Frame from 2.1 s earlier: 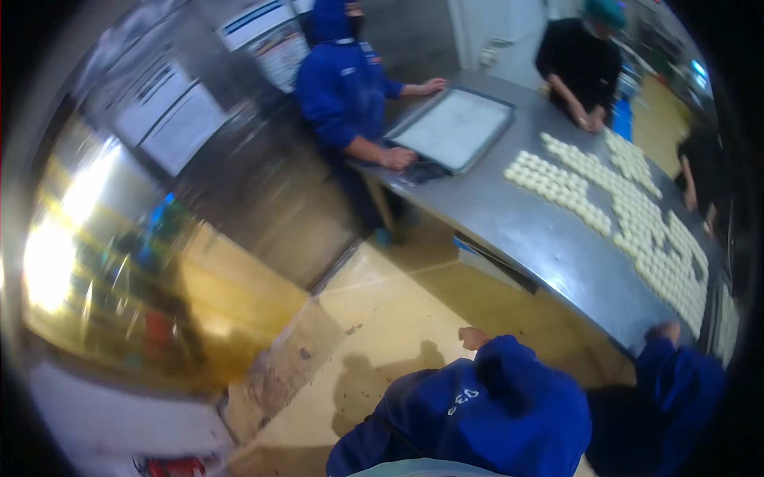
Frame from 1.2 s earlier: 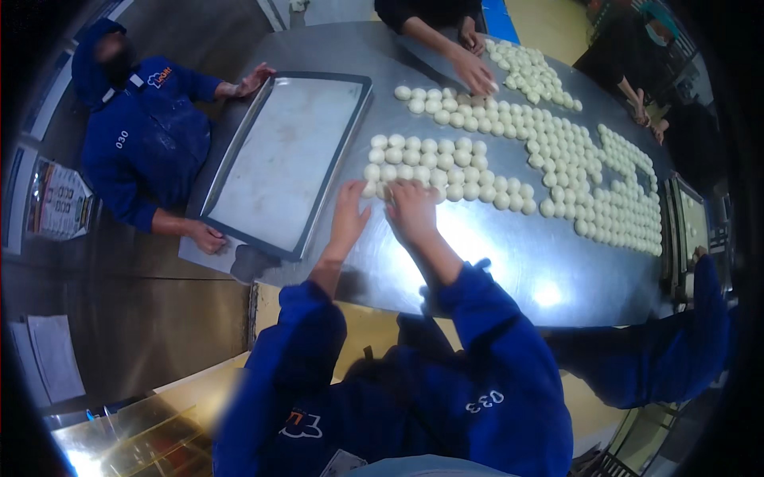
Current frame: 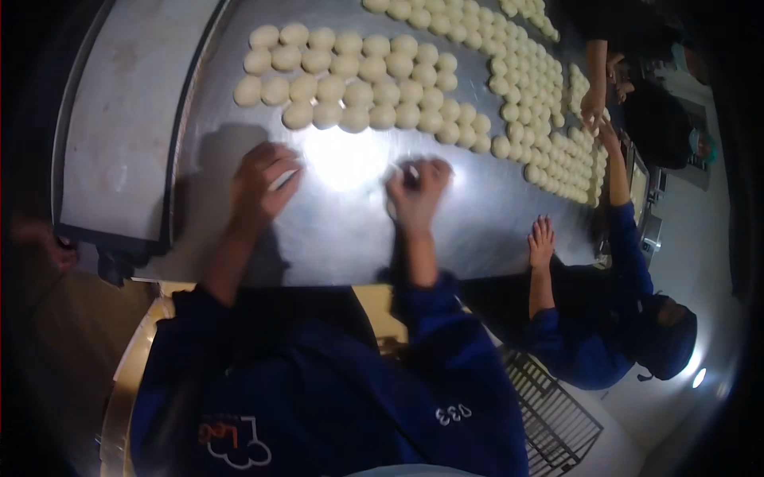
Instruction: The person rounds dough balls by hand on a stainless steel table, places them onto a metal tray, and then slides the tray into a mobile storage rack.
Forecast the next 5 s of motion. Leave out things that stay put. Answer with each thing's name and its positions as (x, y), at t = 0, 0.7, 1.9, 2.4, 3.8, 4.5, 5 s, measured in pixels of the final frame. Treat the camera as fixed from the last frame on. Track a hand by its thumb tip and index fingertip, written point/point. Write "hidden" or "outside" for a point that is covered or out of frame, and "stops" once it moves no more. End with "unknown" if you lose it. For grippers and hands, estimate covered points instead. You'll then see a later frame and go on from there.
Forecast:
dough ball: hidden hidden (235, 215) (100, 209) stops
dough ball: hidden hidden (362, 166) (141, 211) stops
left hand: (313, 184)/(309, 178) (316, 188)/(314, 177) (240, 220)/(241, 186) (116, 210)/(93, 192) (292, 242)/(288, 235) (313, 239)/(312, 232) (285, 203)/(282, 196)
right hand: (398, 176)/(401, 173) (396, 176)/(413, 168) (361, 172)/(367, 146) (242, 170)/(249, 151) (422, 231)/(426, 226) (399, 237)/(404, 232) (438, 196)/(444, 197)

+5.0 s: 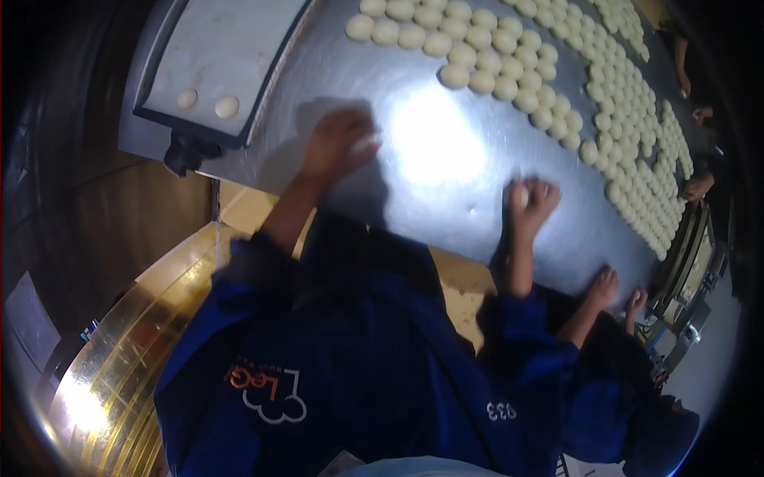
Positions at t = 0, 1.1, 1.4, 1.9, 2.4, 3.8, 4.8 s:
dough ball: hidden (386, 159) (189, 127) (182, 76) (165, 88) stops
dough ball: (522, 194) (501, 194) (443, 175) (313, 142) (275, 48) (263, 51) (263, 51)
left hand: (370, 140)/(369, 132) (380, 172)/(388, 153) (197, 138)/(184, 114) (184, 81)/(181, 71) (154, 113)/(147, 98) (261, 134)/(266, 112) (418, 188)/(418, 178)
right hand: (520, 184)/(525, 186) (492, 198)/(499, 188) (430, 176)/(443, 158) (301, 147)/(312, 129) (270, 58)/(274, 27) (464, 139)/(491, 123) (442, 176)/(459, 165)

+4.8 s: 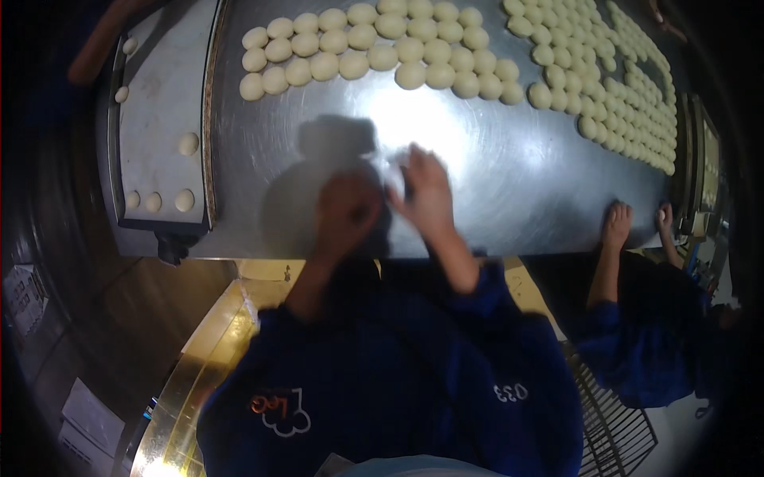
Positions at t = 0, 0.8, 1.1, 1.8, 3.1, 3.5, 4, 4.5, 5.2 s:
dough ball: hidden hidden hidden hidden (338, 169) (281, 226) (161, 293) (120, 197) (120, 182)
dough ball: hidden hidden hidden hidden (463, 175) (408, 173) (159, 141) (154, 150) (154, 150)
left hand: (375, 206)/(369, 197) (329, 203)/(326, 193) (360, 200)/(360, 191) (358, 189)/(355, 182) (340, 179)/(338, 156) (295, 232)/(280, 204) (176, 292)/(155, 279) (132, 194)/(116, 178) (132, 183)/(111, 166)
right hand: (392, 186)/(404, 169) (445, 207)/(454, 197) (411, 212)/(416, 200) (408, 186)/(415, 180) (460, 178)/(462, 156) (422, 176)/(409, 151) (178, 134)/(173, 114) (237, 135)/(240, 102) (375, 155)/(388, 136)

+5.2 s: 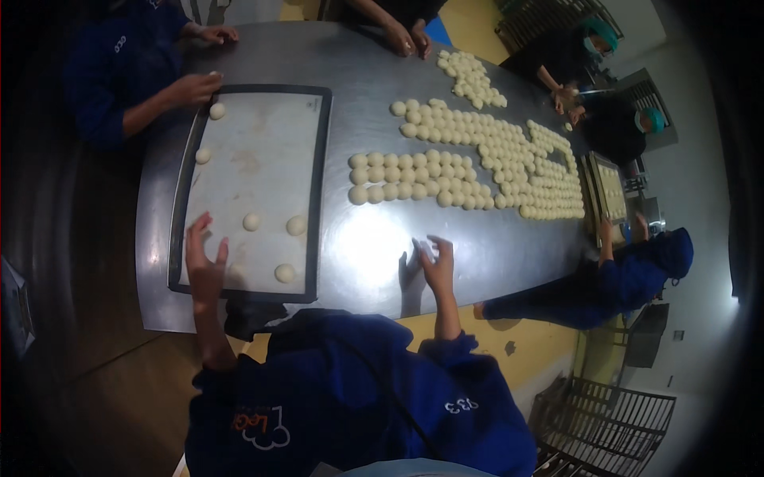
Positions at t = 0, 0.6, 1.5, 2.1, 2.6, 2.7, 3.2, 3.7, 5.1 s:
dough ball: hidden hidden hidden hidden hidden (481, 258) hidden hidden (463, 253)
left hand: (229, 242)/(212, 216) (404, 304)/(401, 280) (405, 296)/(404, 286) (406, 259)/(405, 254) (401, 284)/(402, 278) (380, 266)/(380, 259) (403, 245)/(403, 241) (416, 269)/(416, 265) (389, 270)/(388, 250)
right hand: (422, 250)/(429, 238) (348, 200)/(346, 193) (428, 284)/(434, 277) (444, 242)/(451, 238) (451, 280)/(456, 278) (474, 255)/(479, 252) (448, 235)/(455, 232) (440, 269)/(444, 267) (459, 258)/(459, 244)

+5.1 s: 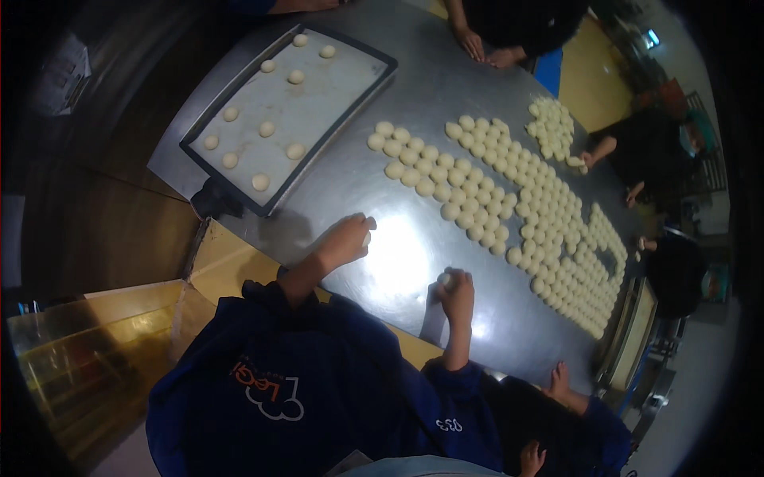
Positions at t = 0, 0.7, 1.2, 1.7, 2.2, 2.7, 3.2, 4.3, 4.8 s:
metal baking tray: (286, 116) (286, 116) (286, 116) (286, 116) (292, 113) (292, 132) (284, 158) (295, 139) (296, 130)
dough ball: (365, 238) (185, 198) (257, 118) (309, 110) (287, 114) (287, 114) (287, 114) (287, 114) (275, 93)
dough ball: (445, 280) (341, 63) (253, 49) stops
dough ball: (295, 76) (295, 76) (295, 76) (295, 76) (295, 76) (295, 76) (295, 76) (259, 123) (256, 111)
left hand: (361, 246)/(372, 228) (197, 211)/(189, 178) (273, 132)/(277, 102) (315, 125)/(332, 88) (209, 131)/(206, 121) (209, 175)/(209, 170) (214, 215)/(218, 219) (262, 136)/(273, 117) (311, 122)/(324, 96)
right hand: (441, 284)/(449, 272) (379, 81)/(389, 70) (368, 162)/(382, 145) (376, 301)/(384, 298) (290, 215)/(301, 214) (324, 246)/(334, 247) (290, 254)/(308, 264) (291, 226)/(307, 236) (320, 232)/(322, 240)

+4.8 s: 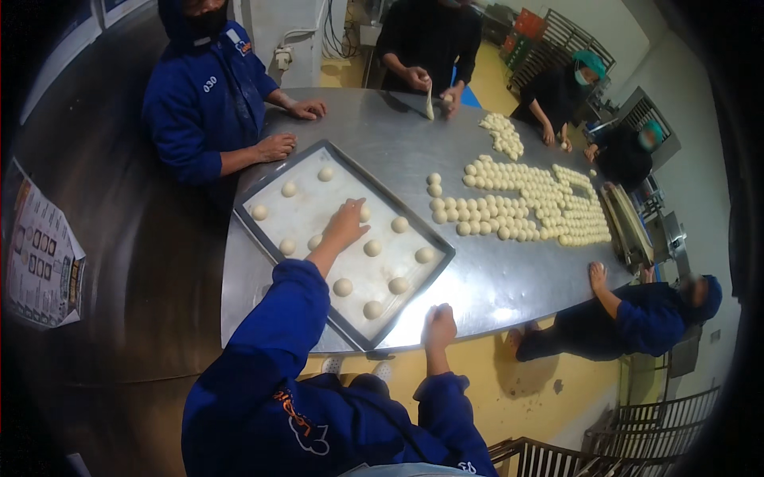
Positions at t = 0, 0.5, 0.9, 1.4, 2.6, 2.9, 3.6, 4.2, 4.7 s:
dough ball: (363, 215) (373, 193) (372, 201) stops
dough ball: (315, 242) (315, 242) (315, 242) (316, 216) (336, 218) (336, 218) hidden hidden hidden
dough ball: (286, 246) (286, 246) (286, 246) (286, 246) (286, 246) (291, 257) (311, 265) (301, 263) (301, 257)
left hand: (367, 228)/(363, 201) (367, 205)/(366, 179) (317, 237)/(319, 213) (317, 229)/(320, 212) (276, 260)/(272, 263) (290, 259)/(282, 243) (313, 273)/(315, 247) (333, 305)/(345, 288) (299, 266)/(306, 249)

